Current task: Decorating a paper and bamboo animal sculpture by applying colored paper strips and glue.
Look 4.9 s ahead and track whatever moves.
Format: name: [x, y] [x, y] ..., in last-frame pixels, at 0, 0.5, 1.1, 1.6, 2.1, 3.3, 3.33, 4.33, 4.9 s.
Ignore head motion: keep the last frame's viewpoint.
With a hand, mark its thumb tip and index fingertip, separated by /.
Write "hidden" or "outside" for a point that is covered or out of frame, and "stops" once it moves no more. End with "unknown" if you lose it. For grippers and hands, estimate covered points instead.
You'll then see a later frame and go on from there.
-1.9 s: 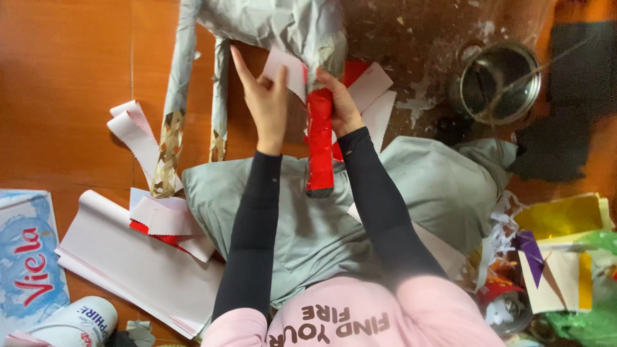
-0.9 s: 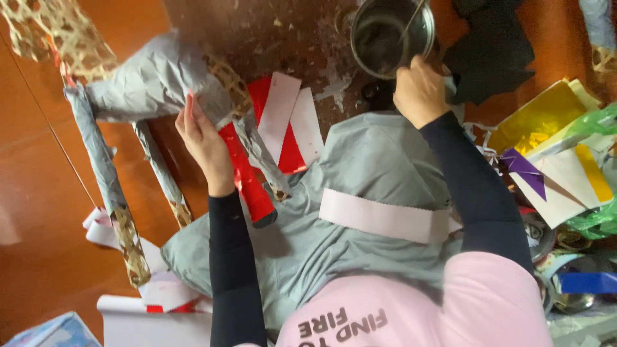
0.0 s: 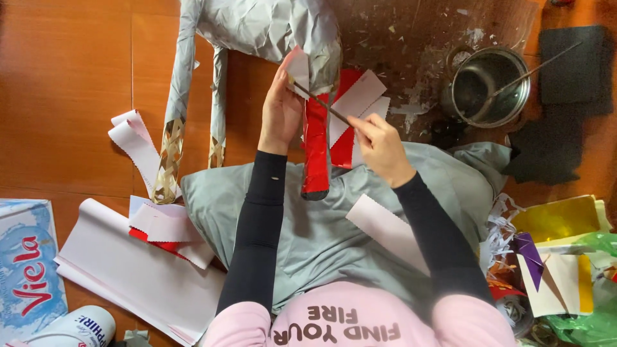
paper and bamboo animal sculpture: [262, 29] [264, 30] [256, 31] [267, 30] [264, 30] [262, 36] stops
red paper piece with white backing: [297, 71] [298, 73] [306, 74] [319, 66] [315, 71] [316, 72] [317, 71] [312, 65] [322, 61]
wooden glue brush: [324, 105] [341, 103] [495, 116] [504, 119] stops
left hand: [283, 72]/[295, 50] [280, 74]/[293, 53] [261, 70]/[296, 51] [275, 62]/[316, 48] [308, 101]/[295, 81] [319, 118]/[305, 90] [319, 117]/[305, 90] [330, 139]/[314, 111] [163, 179]/[152, 162]
right hand: [358, 132]/[350, 118] [373, 140]/[367, 127] [514, 144]/[516, 138] [311, 76]/[325, 72] [329, 61]/[336, 70] [318, 24]/outside [322, 23]/[346, 0] unknown

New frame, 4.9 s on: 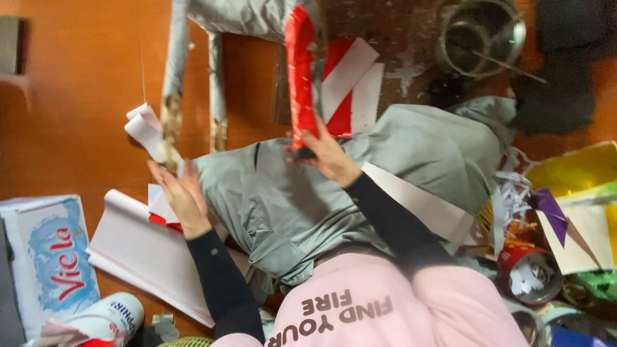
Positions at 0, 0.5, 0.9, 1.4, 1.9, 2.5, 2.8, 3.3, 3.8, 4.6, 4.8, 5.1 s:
paper and bamboo animal sculpture: [241, 17] outside outside stops
red paper piece with white backing: [300, 31] [418, 13] outside outside outside hidden hidden hidden hidden hidden hidden hidden
stack of black paper sheets: [553, 101] [553, 101] [581, 111] [591, 101] [403, 154] [334, 168] [331, 169] [329, 171] [190, 182] [177, 190] stops
single black paper sheet: hidden hidden hidden hidden hidden hidden hidden hidden [367, 149] [363, 171] [362, 180] [339, 165]
left hand: [162, 171]/[152, 156] [252, 128]/[252, 125] [308, 171]/[311, 162] [321, 182]/[324, 181] [369, 185]/[365, 149] [337, 179]/[344, 181] [339, 179]/[344, 174] [335, 175]/[342, 176] [197, 200]/[203, 204] [330, 173]/[327, 159] [335, 173]/[332, 158] [313, 169]/[302, 154]
right hand: [306, 130]/[305, 110] [452, 83]/[456, 62] [544, 119]/[550, 120] [573, 132]/[575, 130] [390, 181]/[397, 178] [344, 188]/[350, 188] [346, 183]/[347, 179] [345, 186]/[345, 175] [382, 157]/[384, 151] [382, 172]/[373, 162] [392, 171]/[387, 167] [363, 170]/[360, 133]

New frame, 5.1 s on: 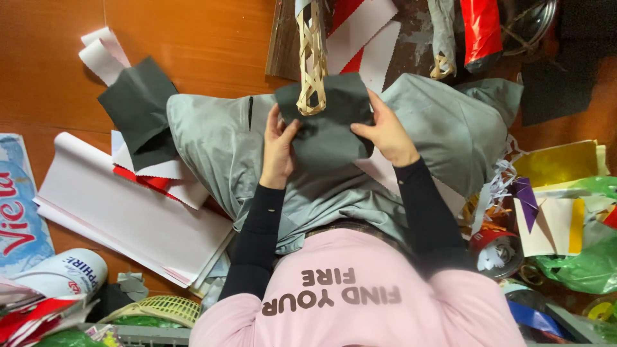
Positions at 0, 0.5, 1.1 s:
single black paper sheet: [325, 120] [302, 116] [311, 94]
left hand: [295, 121]/[285, 102] [279, 110]/[298, 102] [313, 105]/[306, 91]
right hand: [351, 129]/[354, 87] [341, 153]/[333, 116] [329, 89]/[338, 79]

